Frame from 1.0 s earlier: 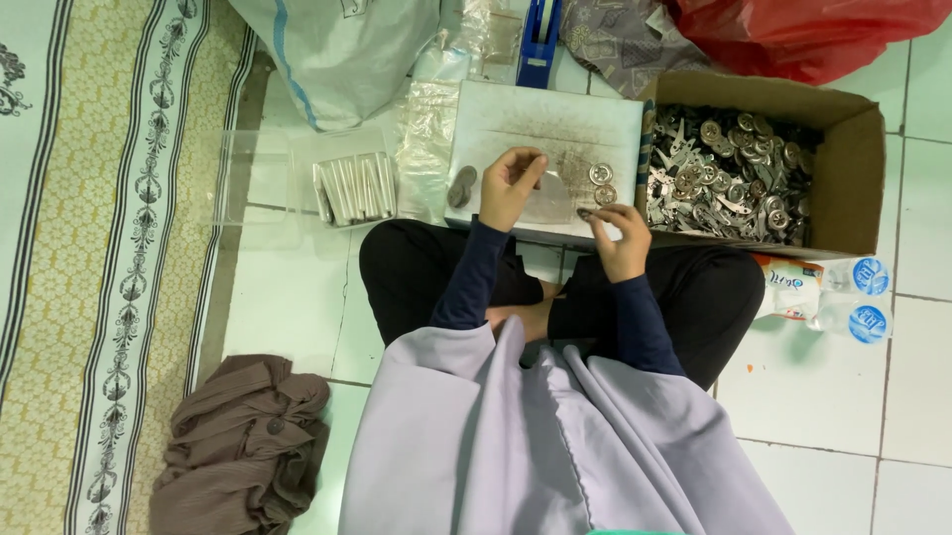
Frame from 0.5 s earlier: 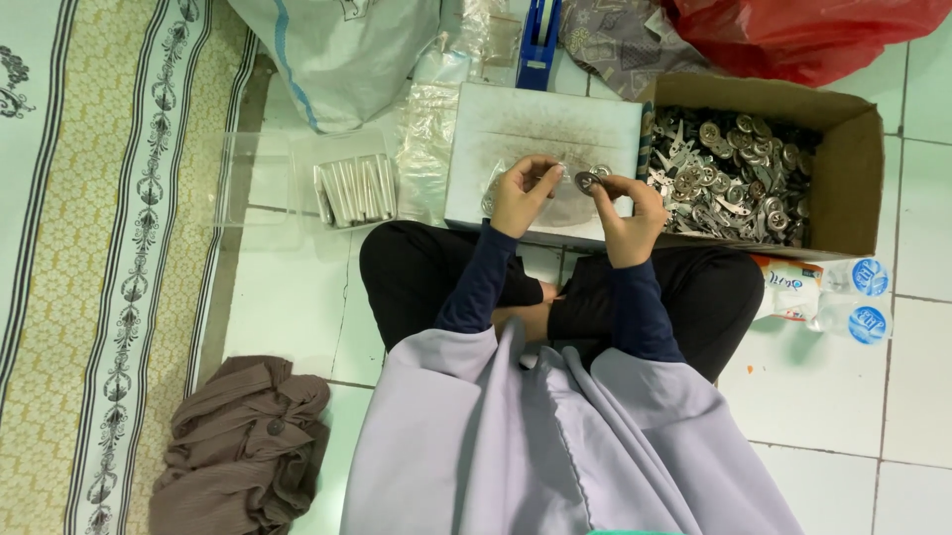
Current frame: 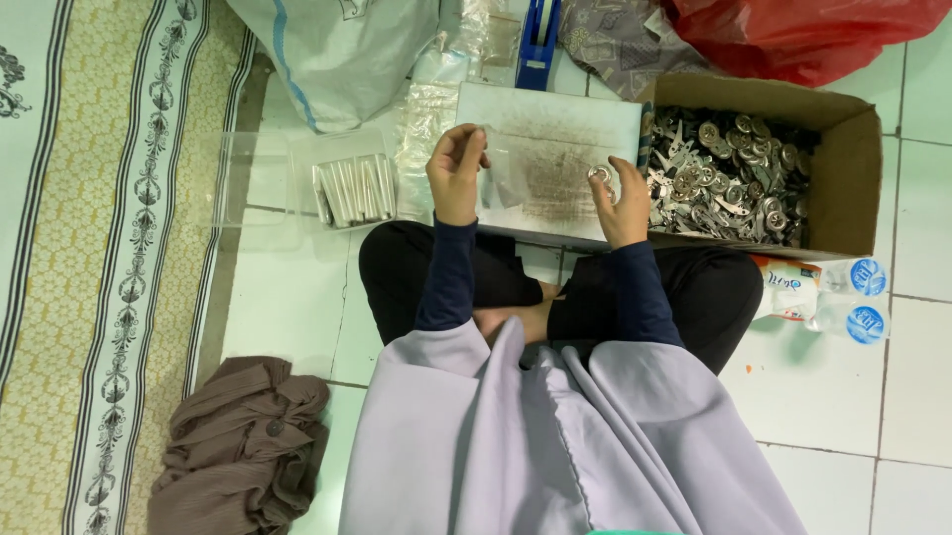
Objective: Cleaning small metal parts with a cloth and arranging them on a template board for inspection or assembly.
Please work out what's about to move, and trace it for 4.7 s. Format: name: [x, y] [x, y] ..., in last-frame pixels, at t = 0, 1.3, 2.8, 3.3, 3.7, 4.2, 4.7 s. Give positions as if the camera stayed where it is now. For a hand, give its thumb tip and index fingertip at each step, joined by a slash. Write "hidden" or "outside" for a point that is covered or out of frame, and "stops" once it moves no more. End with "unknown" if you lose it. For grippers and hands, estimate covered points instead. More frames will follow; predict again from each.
clear plastic bag with metal discs: [488, 178] [532, 193] [536, 189] [525, 183] [539, 182] [625, 116] [628, 121]
round metal disc: [605, 193] [574, 183] hidden hidden hidden hidden hidden
left hand: [480, 133]/[480, 130] [546, 158]/[543, 155] [563, 158]/[559, 152] [507, 141]/[507, 136] [533, 146]/[531, 139] [559, 208]/[553, 175] [566, 202]/[555, 159]
right hand: [593, 174]/[609, 157] [580, 186]/[588, 187] [606, 188]/[613, 182] [586, 199]/[599, 159] [536, 190]/[527, 202] [604, 160]/[584, 157] [627, 162]/[598, 154]

